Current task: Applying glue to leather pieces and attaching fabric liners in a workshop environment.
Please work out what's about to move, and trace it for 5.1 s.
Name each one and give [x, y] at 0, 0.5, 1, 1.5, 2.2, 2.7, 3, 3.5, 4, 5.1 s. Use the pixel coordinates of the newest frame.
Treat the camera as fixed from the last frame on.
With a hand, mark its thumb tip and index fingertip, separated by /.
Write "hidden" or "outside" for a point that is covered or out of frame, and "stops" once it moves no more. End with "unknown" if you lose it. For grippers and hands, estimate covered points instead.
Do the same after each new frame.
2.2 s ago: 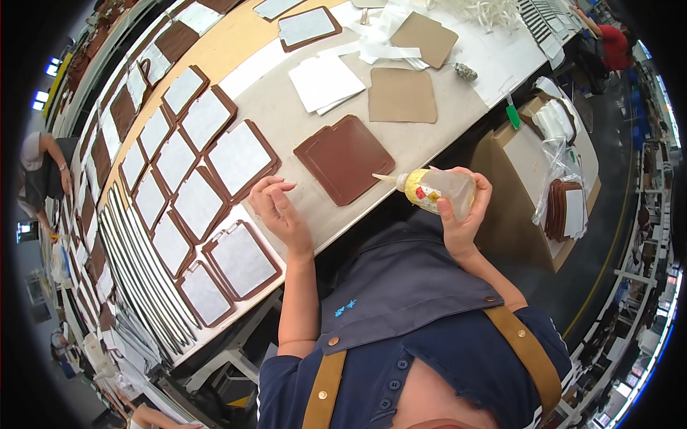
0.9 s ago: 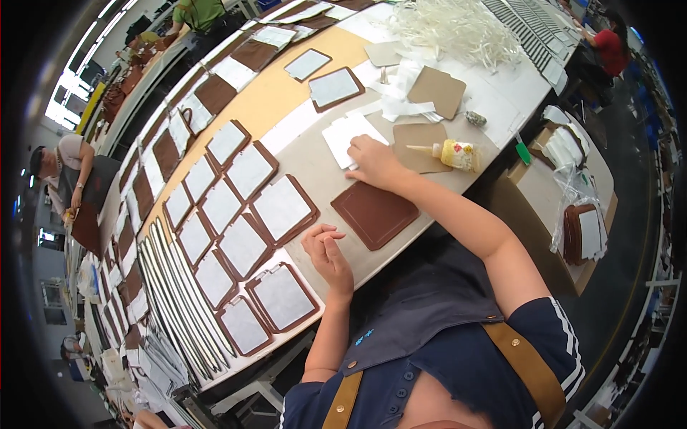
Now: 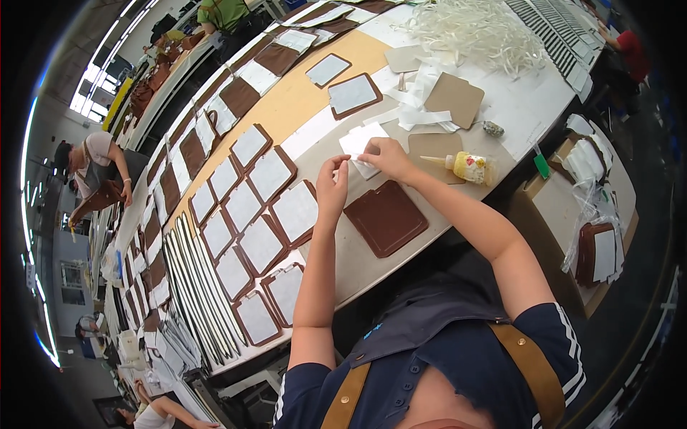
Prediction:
white fabric liner: [363, 143] [408, 71] [368, 216] [384, 222] [383, 217] [382, 216] [382, 215] [382, 216] [385, 215] [380, 217]
left hand: [342, 161]/[347, 158] [356, 156]/[357, 151] [355, 215]/[363, 203] [375, 235]/[354, 212] [379, 231]/[373, 217] [379, 230]/[372, 217] [379, 231]/[372, 217] [380, 232]/[372, 218] [378, 233]/[370, 217] [365, 234]/[360, 220]
right hand: [361, 155]/[368, 155] [413, 79]/[410, 81] [391, 218]/[395, 204] [408, 221]/[411, 215] [405, 215]/[398, 192] [404, 217]/[398, 202] [404, 216]/[399, 202] [407, 216]/[403, 203] [428, 230]/[419, 220] [396, 233]/[392, 196]

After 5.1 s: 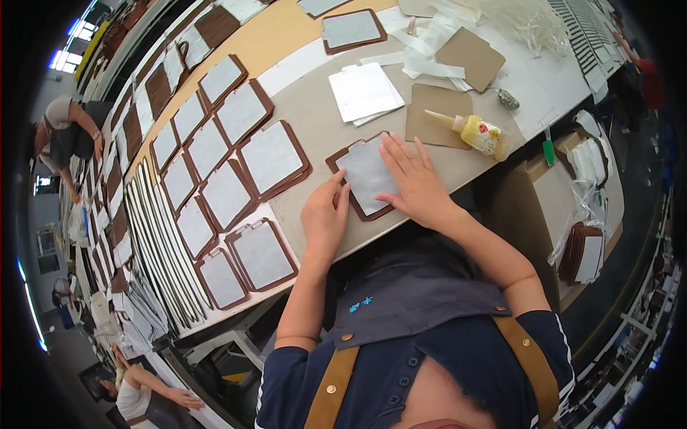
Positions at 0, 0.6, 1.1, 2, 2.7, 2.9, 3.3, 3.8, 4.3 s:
brown leather piece: [368, 175] [368, 175] [368, 175] [371, 173] [266, 157] [219, 147] [226, 127] [256, 150] [267, 159]
white fabric liner: [367, 174] [367, 174] [367, 174] [369, 172] [264, 158] [217, 147] [224, 127] [254, 149] [266, 160]
left hand: [346, 190]/[342, 172] [322, 192]/[323, 182] [323, 194]/[325, 184] [332, 195]/[338, 195] [237, 160]/[241, 154] [196, 152]/[199, 147] [198, 134]/[206, 127] [232, 151]/[237, 146] [254, 169]/[239, 155]

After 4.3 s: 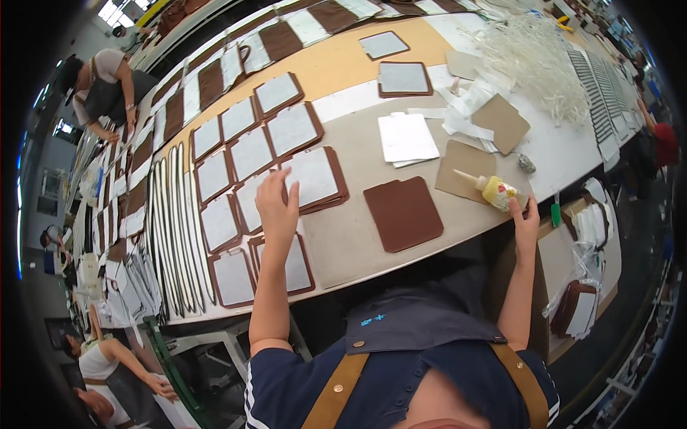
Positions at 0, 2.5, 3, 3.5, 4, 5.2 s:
glue bottle with yellow label: [498, 193] [425, 151] [439, 163] [436, 192] [421, 196] [415, 181]
right hand: [512, 199]/[517, 191] [430, 151]/[432, 123] [449, 158]/[450, 136] [441, 197]/[461, 173] [428, 201]/[447, 174] [427, 177]/[427, 145]

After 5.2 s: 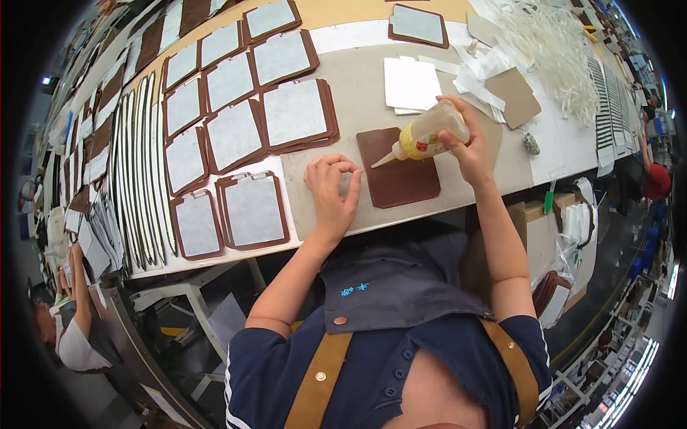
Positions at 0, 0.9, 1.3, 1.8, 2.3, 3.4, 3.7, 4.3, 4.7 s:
glue bottle with yellow label: [429, 133] [457, 148] [449, 151] [459, 142] [455, 150] [475, 149] [485, 123] [475, 116] [478, 135]
right hand: [437, 132]/[442, 98] [466, 150]/[485, 137] [450, 155]/[477, 139] [470, 146]/[490, 131] [451, 156]/[482, 135] [472, 156]/[503, 138] [502, 122]/[507, 101] [485, 113]/[490, 92] [491, 131]/[493, 108]

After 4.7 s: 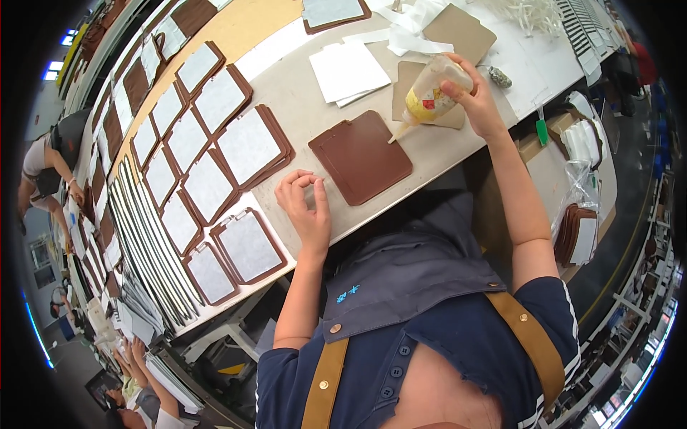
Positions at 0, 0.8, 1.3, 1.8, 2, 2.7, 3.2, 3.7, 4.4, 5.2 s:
glue bottle with yellow label: [434, 92] [470, 181] [460, 194] [419, 213] [438, 187] [481, 123] stops
white fabric liner: [348, 71] [348, 71] [348, 71] [348, 71] [348, 71] [348, 71] [337, 62] [338, 66] [369, 47] [359, 169]
left hand: [322, 182]/[317, 181] [318, 181]/[315, 181] [318, 181]/[315, 180] [320, 181]/[316, 180] [318, 182]/[314, 181] [318, 181]/[317, 176] [310, 124]/[313, 114] [326, 88]/[330, 76] [325, 82]/[344, 67] [344, 181]/[311, 147]
right hand: [442, 84]/[438, 57] [482, 183]/[498, 165] [458, 203]/[489, 183] [415, 231]/[450, 195] [465, 202]/[469, 167] [373, 97]/[369, 83] [343, 82]/[347, 81] [340, 73]/[345, 72] [376, 86]/[373, 74] [386, 167]/[389, 157]

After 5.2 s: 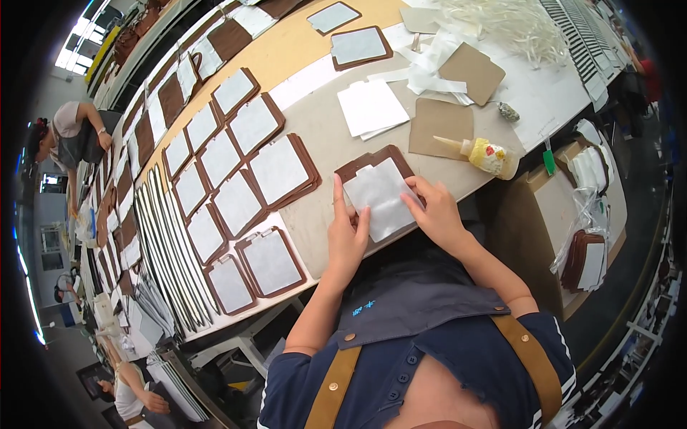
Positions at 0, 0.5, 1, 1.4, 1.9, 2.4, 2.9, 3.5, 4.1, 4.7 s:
white fabric liner: [379, 197] [378, 184] [382, 187] [384, 185] [442, 169] [400, 188] [392, 187] [386, 187] [379, 182] [380, 182]
left hand: [365, 208]/[337, 175] [367, 194]/[365, 176] [375, 198]/[372, 180] [342, 176]/[336, 164] [347, 173]/[343, 167] [384, 191]/[377, 194] [366, 201]/[354, 173] [372, 196]/[350, 165] [367, 193]/[364, 177] [369, 193]/[364, 178]
right hand: [404, 197]/[407, 187] [400, 181]/[403, 173] [406, 184]/[410, 177] [405, 182]/[410, 178] [460, 164]/[461, 157] [425, 187]/[429, 182] [410, 184]/[414, 181] [414, 183]/[416, 178] [401, 177]/[404, 171] [402, 178]/[400, 161]

